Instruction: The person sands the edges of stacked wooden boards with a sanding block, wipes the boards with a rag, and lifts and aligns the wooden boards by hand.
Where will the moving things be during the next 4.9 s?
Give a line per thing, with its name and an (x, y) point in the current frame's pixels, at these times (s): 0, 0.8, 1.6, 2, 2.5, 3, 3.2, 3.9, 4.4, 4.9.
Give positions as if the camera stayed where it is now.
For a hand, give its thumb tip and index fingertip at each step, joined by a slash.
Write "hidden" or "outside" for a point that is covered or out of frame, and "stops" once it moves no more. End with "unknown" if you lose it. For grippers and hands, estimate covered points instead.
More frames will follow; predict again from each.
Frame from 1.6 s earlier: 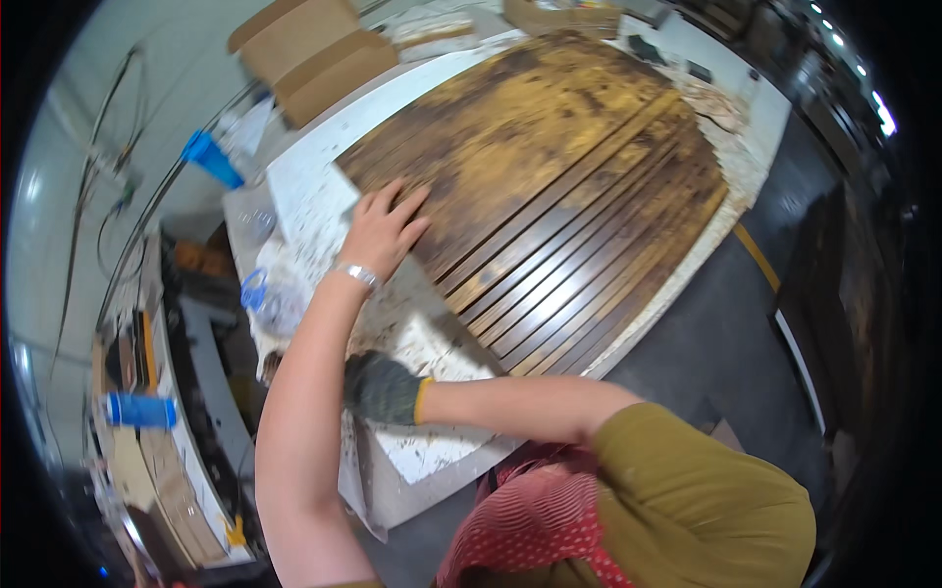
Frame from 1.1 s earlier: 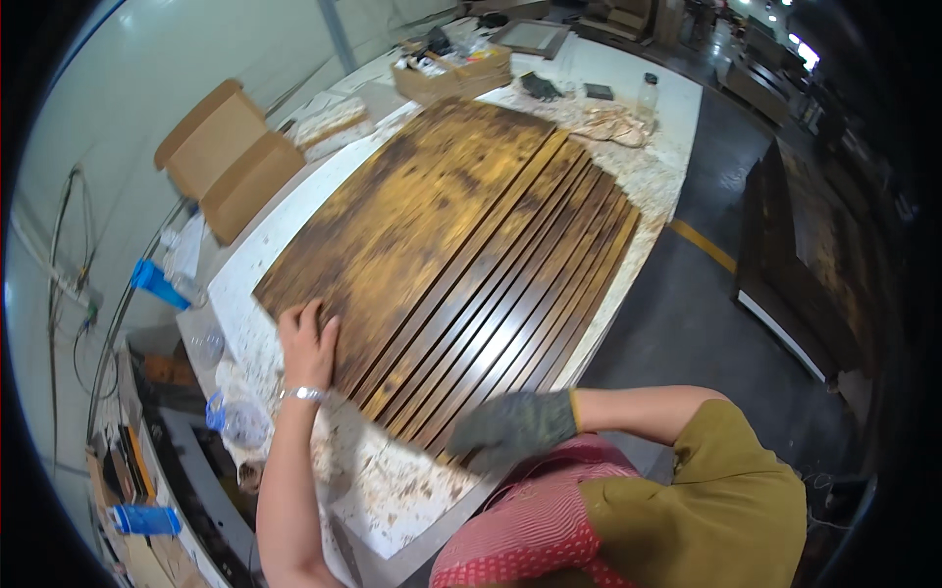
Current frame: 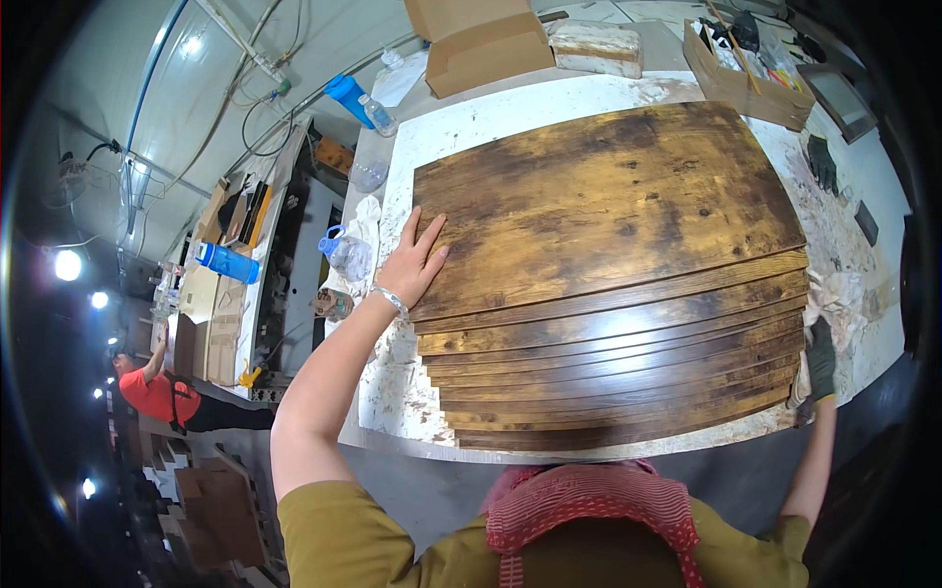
stained white rag: (827, 316) (715, 263) (508, 297) (584, 269) (779, 264) (840, 326) (676, 266) (461, 329) (411, 354) (695, 354)
left hand: (444, 252)/(438, 216) (450, 250)/(452, 218) (457, 246)/(470, 221) (447, 240)/(455, 212) (450, 244)/(456, 212) (447, 246)/(453, 213) (447, 245)/(453, 213) (465, 244)/(470, 209) stops
right hand: (815, 336)/(821, 316) (670, 276)/(684, 251) (450, 327)/(447, 308) (556, 284)/(564, 239) (772, 245)/(775, 220) (843, 285)/(854, 274) (664, 343)/(670, 301) (467, 391)/(454, 363) (436, 416)/(423, 392) (696, 343)/(697, 322)

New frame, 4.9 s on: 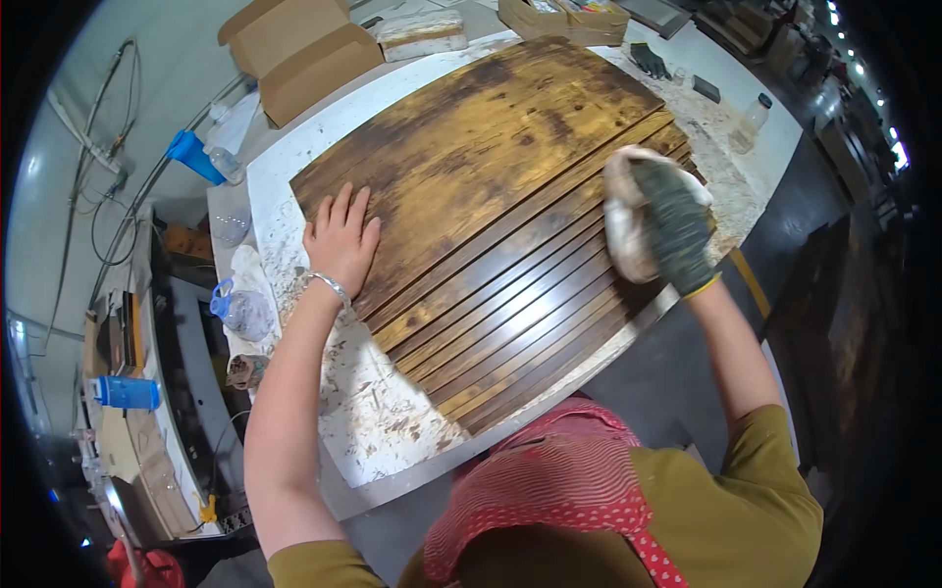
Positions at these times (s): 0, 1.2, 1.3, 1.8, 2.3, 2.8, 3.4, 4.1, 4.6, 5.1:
stained white rag: (636, 209) (660, 197) (656, 200) (663, 187) (620, 240) (666, 209) (725, 220) (702, 190) (703, 192) (698, 162)
left hand: (369, 226)/(358, 194) (344, 238)/(336, 206) (343, 239)/(336, 206) (341, 240)/(333, 206) (344, 238)/(337, 204) (349, 235)/(342, 201) (327, 250)/(302, 219) (360, 352)/(322, 348) (330, 344)/(303, 330) (355, 269)/(347, 239)
right hand: (625, 212)/(616, 196) (650, 221)/(636, 195) (651, 221)/(640, 195) (663, 196)/(656, 183) (601, 262)/(583, 259) (642, 238)/(634, 208) (719, 181)/(723, 182) (671, 153)/(676, 151) (675, 159)/(677, 146) (705, 134)/(704, 116)

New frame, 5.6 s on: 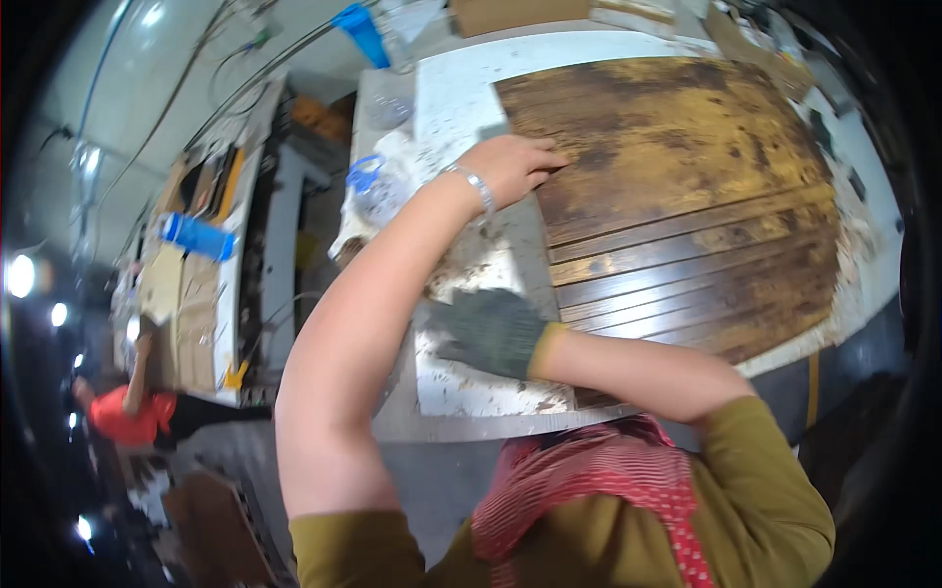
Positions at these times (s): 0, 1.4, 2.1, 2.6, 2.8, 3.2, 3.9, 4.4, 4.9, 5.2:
gray sanding block: hidden (767, 194) (616, 251) (608, 262) (627, 255) (662, 248) (744, 223) (815, 201) (844, 217) (760, 249)
left hand: (540, 179)/(558, 162) (518, 181)/(548, 166) (525, 183)/(553, 166) (560, 172)/(568, 149) (565, 179)/(571, 147) (557, 179)/(565, 147) (555, 171)/(555, 137) (546, 174)/(549, 140) stops
right hand: (449, 350)/(450, 325) (755, 210)/(766, 198) (606, 284)/(620, 254) (631, 289)/(645, 260) (636, 288)/(644, 258) (686, 273)/(696, 249) (759, 245)/(770, 234) (814, 215)/(819, 204) (843, 221)/(845, 216) (766, 274)/(771, 241)

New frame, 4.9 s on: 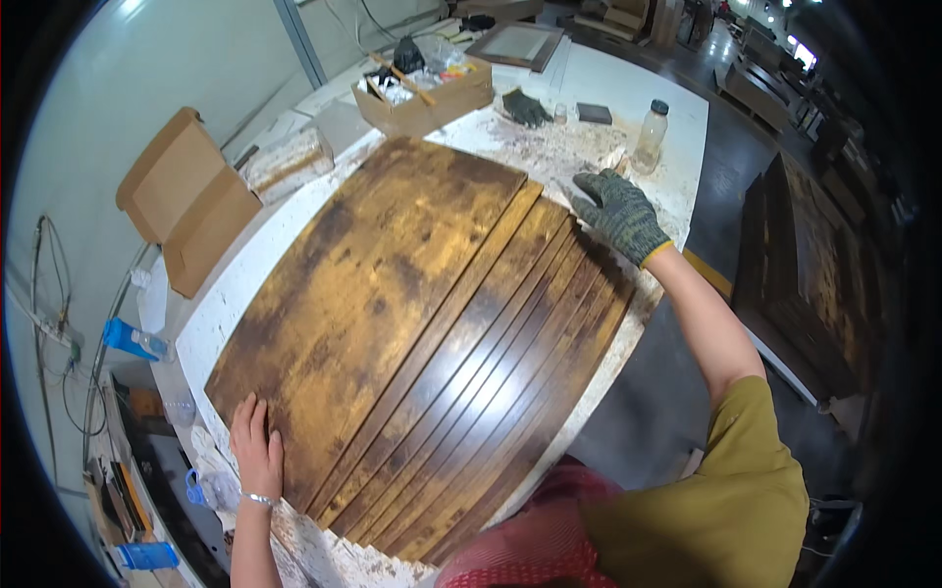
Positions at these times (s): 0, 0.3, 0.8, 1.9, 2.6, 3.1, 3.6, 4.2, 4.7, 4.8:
gray sanding block: (571, 198) (468, 366) (565, 255) (507, 329) (507, 337) (428, 448) (382, 471) (369, 474) (401, 428) (424, 398)
left hand: (275, 436)/(260, 405) (274, 434)/(260, 404) (273, 434)/(259, 403) (273, 430)/(259, 399) (275, 427)/(260, 397) (283, 419)/(266, 389) stops
right hand: (570, 208)/(576, 191) (491, 381)/(478, 343) (573, 283)/(574, 250) (511, 371)/(505, 346) (514, 372)/(508, 342) (433, 472)/(423, 454) (391, 489)/(396, 476) (400, 487)/(388, 472) (429, 446)/(422, 410) (443, 413)/(447, 382)

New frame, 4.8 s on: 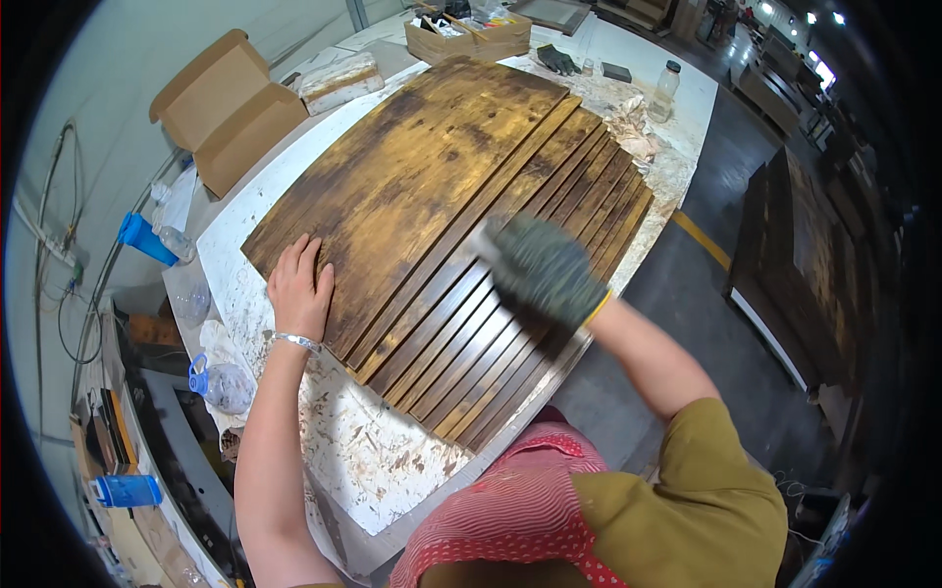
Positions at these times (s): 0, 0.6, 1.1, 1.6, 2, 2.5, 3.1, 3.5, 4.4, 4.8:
gray sanding block: (484, 241) (456, 309) (573, 175) (614, 136) (638, 137) (637, 144) (640, 165) (565, 276) (467, 374) (488, 349)
left hand: (329, 268)/(315, 241) (326, 270)/(314, 242) (315, 280)/(304, 251) (307, 292)/(300, 258) (301, 297)/(298, 264) (299, 294)/(290, 270) (306, 289)/(295, 261) (320, 277)/(307, 250) (330, 259)/(317, 234) (330, 260)/(316, 235)
right hand: (503, 254)/(507, 228) (473, 338)/(455, 298) (579, 199)/(577, 174) (610, 154)/(611, 141) (635, 148)/(634, 134) (637, 149)/(638, 145) (642, 173)/(638, 153) (578, 292)/(569, 254) (496, 384)/(481, 350) (510, 370)/(502, 334)

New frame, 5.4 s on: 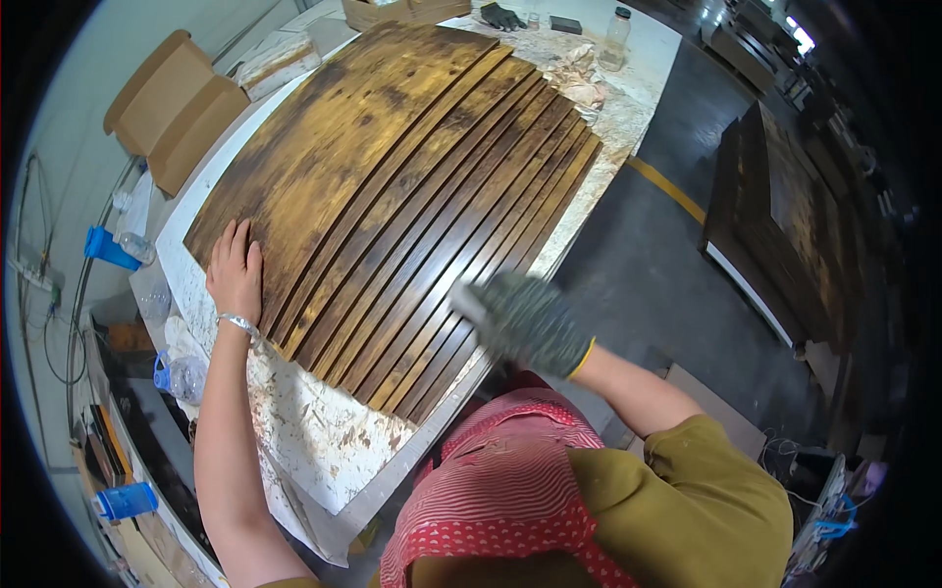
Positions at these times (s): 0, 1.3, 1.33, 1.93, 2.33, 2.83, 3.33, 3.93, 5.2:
stained white rag: (577, 81) (577, 81) (577, 81) (577, 81) (577, 81) (577, 81) (577, 81) (575, 69) (416, 95)
gray sanding block: (467, 301) (577, 187) (586, 174) (564, 173) (589, 141) (390, 430) (259, 448) hidden hidden
right hand: (488, 336)/(474, 302) (590, 193)/(588, 178) (592, 181)/(593, 169) (577, 191)/(568, 174) (591, 154)/(588, 136) (422, 423)/(387, 409) (302, 423)/(289, 410) (575, 87)/(582, 70) (409, 123)/(393, 111)

